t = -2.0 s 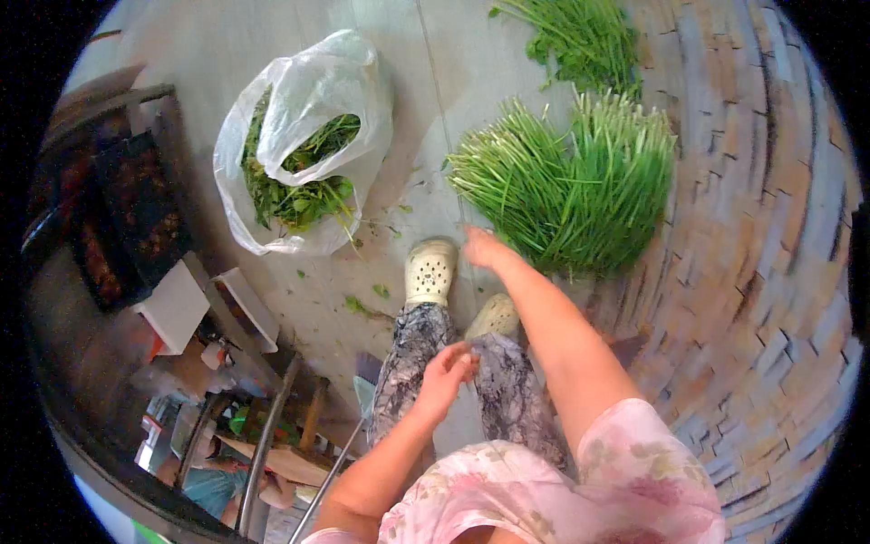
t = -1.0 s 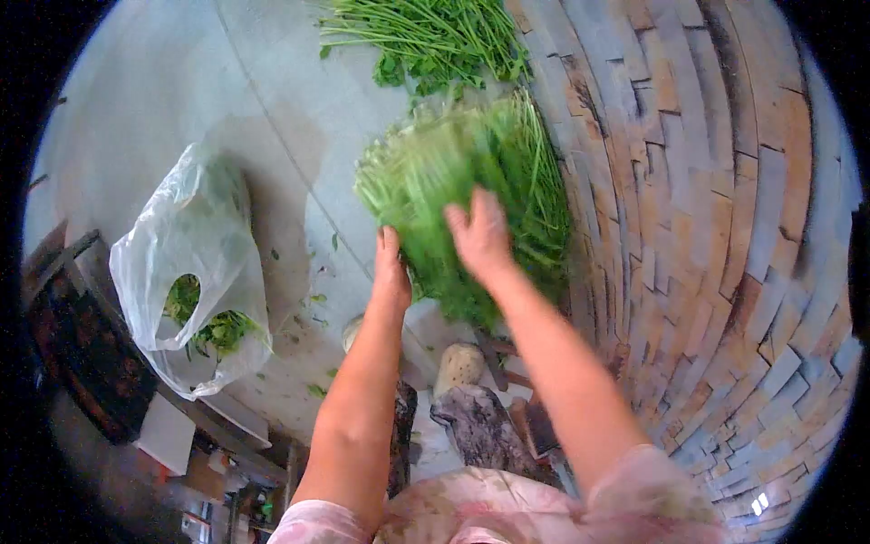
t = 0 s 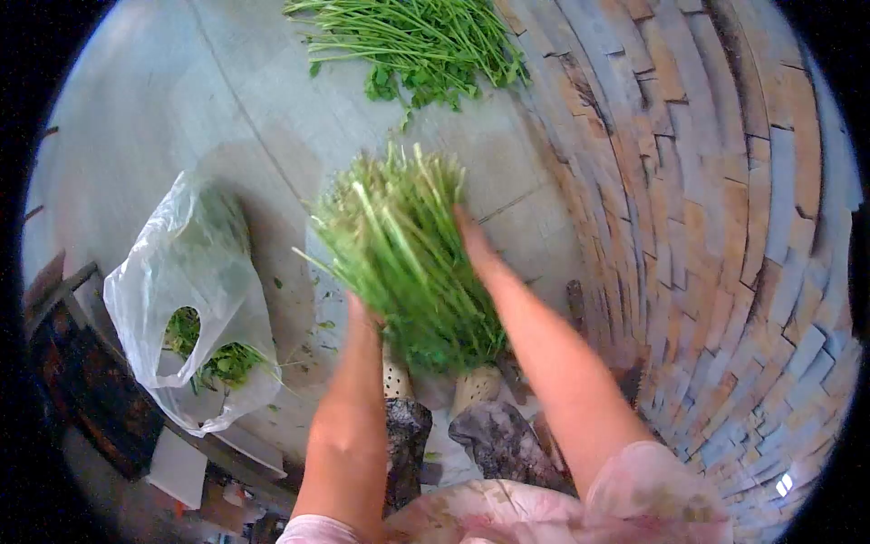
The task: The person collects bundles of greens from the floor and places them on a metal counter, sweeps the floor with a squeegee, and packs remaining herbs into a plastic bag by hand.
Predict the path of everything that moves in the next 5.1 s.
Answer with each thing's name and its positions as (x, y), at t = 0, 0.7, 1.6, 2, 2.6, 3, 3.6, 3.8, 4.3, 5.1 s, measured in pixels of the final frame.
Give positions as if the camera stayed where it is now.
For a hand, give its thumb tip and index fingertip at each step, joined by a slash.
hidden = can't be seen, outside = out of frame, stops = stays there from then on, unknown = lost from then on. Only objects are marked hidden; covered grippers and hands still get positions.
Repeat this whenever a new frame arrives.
large bundle of garlic chives: (405, 258) outside hidden hidden outside outside outside outside outside outside
left hand: (340, 254)/(379, 239) outside unknown

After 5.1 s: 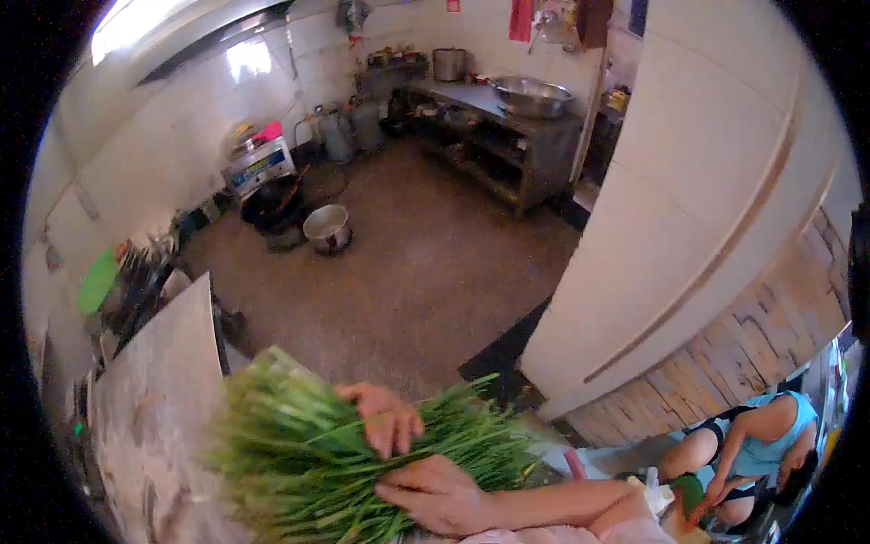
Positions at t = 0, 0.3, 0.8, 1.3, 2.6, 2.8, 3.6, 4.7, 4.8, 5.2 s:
large bundle of garlic chives: (356, 452) (342, 217) (396, 98) (424, 62) (530, 54) (533, 53) (588, 97) (598, 103) (599, 103) (594, 111)
left hand: (328, 396)/(367, 450) (268, 267)/(291, 300) (313, 147)/(324, 163) (386, 90)/(391, 99) (505, 70)/(513, 74) (510, 68)/(518, 71) (567, 108)/(577, 110) (566, 112)/(570, 112) (566, 111)/(569, 111) (570, 115)/(565, 122)
right hand: (409, 517)/(391, 497) (325, 353)/(303, 327) (363, 138)/(354, 137) (396, 99)/(389, 105) (561, 96)/(559, 100) (559, 91)/(556, 95) (598, 102)/(586, 95) (593, 111)/(592, 108) (590, 117)/(587, 110) (584, 126)/(581, 118)

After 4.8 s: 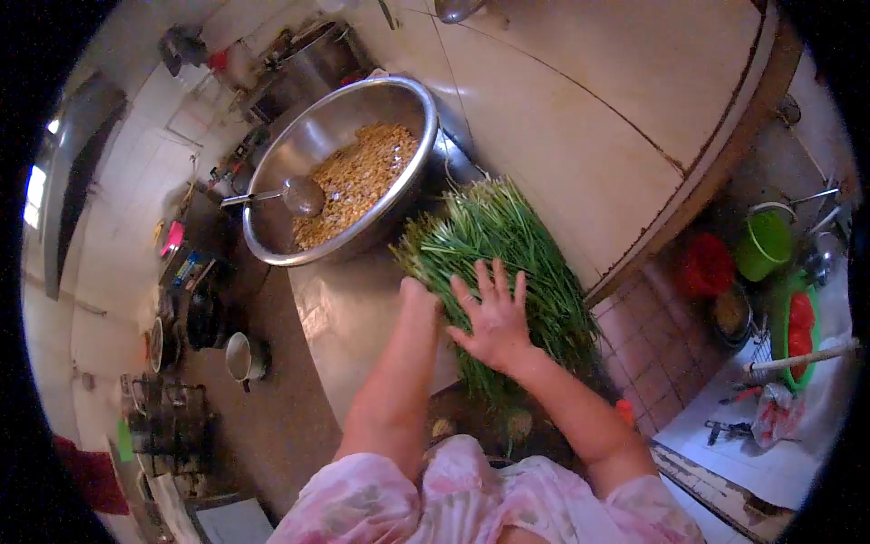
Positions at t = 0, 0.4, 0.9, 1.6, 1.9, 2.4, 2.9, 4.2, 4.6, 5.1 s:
large bundle of garlic chives: (498, 283) (499, 279) (472, 317) (315, 414) hidden hidden hidden hidden hidden hidden
left hand: (409, 244)/(435, 229) (443, 243)/(435, 256) (391, 382)/(377, 359) outside outside outside outside unknown
right hand: (454, 324)/(460, 278) (471, 304)/(473, 264) (470, 298)/(478, 260) (287, 520)/(281, 516) (285, 455)/(287, 450) (248, 435)/(250, 431) (222, 523)/(225, 522) outside outside unknown

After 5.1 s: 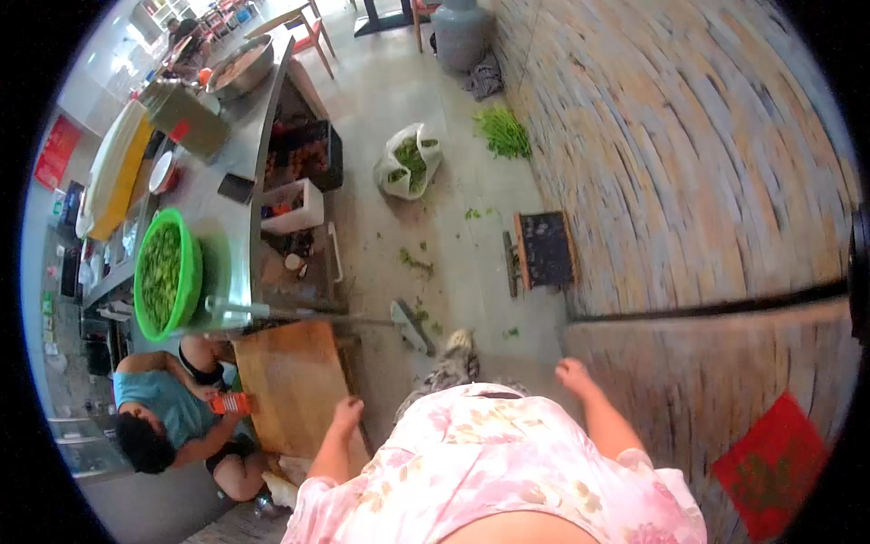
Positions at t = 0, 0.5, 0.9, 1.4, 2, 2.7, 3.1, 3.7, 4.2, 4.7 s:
small bundle of leafy celery stalks: (503, 132) (503, 132) (503, 132) (503, 132) (503, 132) (492, 129) (507, 124) (468, 90) (405, 42) (418, 29)
left hand: (363, 403)/(360, 401) (385, 213)/(383, 218) (402, 155)/(398, 163) (440, 75)/(439, 80) (481, 127)/(477, 138) (489, 113)/(491, 120) (492, 111)/(499, 118) (467, 76)/(465, 81) (400, 21)/(405, 38) (422, 6)/(415, 28)
right hand: (558, 370)/(559, 367) (578, 239)/(581, 243) (527, 66)/(528, 70) (512, 72)/(517, 79) (506, 110)/(514, 116) (491, 117)/(494, 125) (495, 114)/(502, 123) (468, 80)/(470, 84) (408, 19)/(408, 31) (398, 3)/(393, 7)

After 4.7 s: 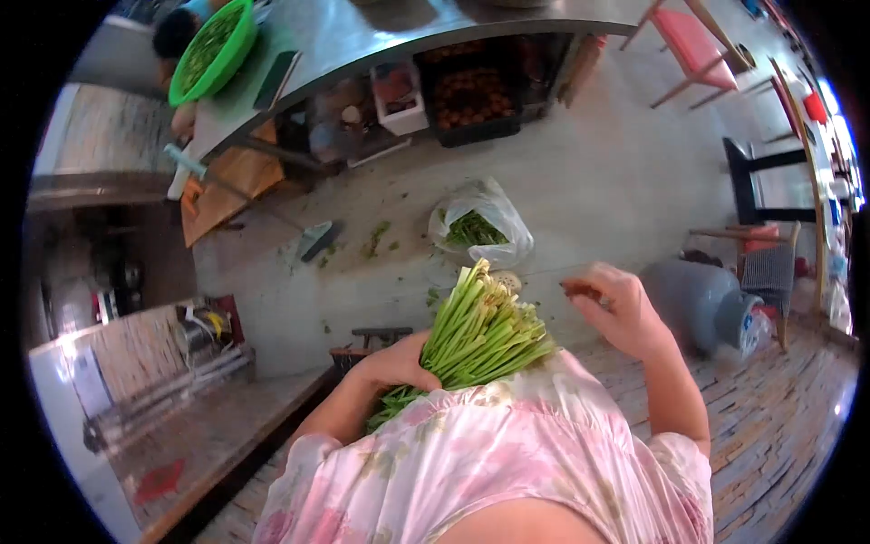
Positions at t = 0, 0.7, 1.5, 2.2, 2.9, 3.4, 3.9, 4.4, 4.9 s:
small bundle of leafy celery stalks: (462, 343) (317, 386) (228, 342) (161, 354) (122, 310) (109, 291) (103, 280) (97, 266) (95, 243)
left hand: (446, 394)/(471, 336) (286, 413)/(324, 372) (209, 364)/(216, 340) (145, 365)/(154, 356) (109, 312)/(117, 311) (99, 295)/(104, 291) (95, 283)/(101, 280) (91, 271)/(95, 267) (90, 247)/(94, 246)
right hand: (580, 305)/(569, 287) (256, 342)/(252, 339) (187, 301)/(190, 300) (148, 306)/(150, 304) (102, 299)/(104, 300) (96, 284)/(96, 284) (90, 273)/(91, 272) (90, 261)/(91, 262) (94, 203)/(94, 202)

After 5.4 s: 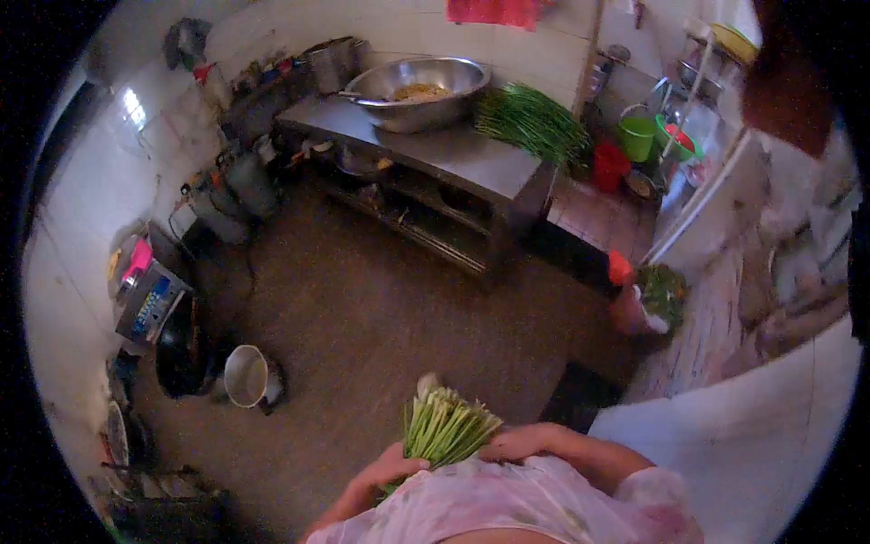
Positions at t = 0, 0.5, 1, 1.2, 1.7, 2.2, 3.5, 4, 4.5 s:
small bundle of leafy celery stalks: (440, 435) (439, 223) (494, 162) (495, 161) (504, 162) (504, 162) hidden hidden hidden
left hand: (428, 463)/(433, 442) (439, 191)/(444, 191) (471, 141)/(473, 150) (469, 149)/(470, 156) (468, 166)/(466, 170) (457, 393)/(467, 394) outside unknown
right hand: (478, 457)/(482, 463) (443, 190)/(437, 200) (475, 148)/(487, 141) (477, 144)/(490, 136) (552, 174)/(566, 158) (433, 466)/(453, 470) outside unknown

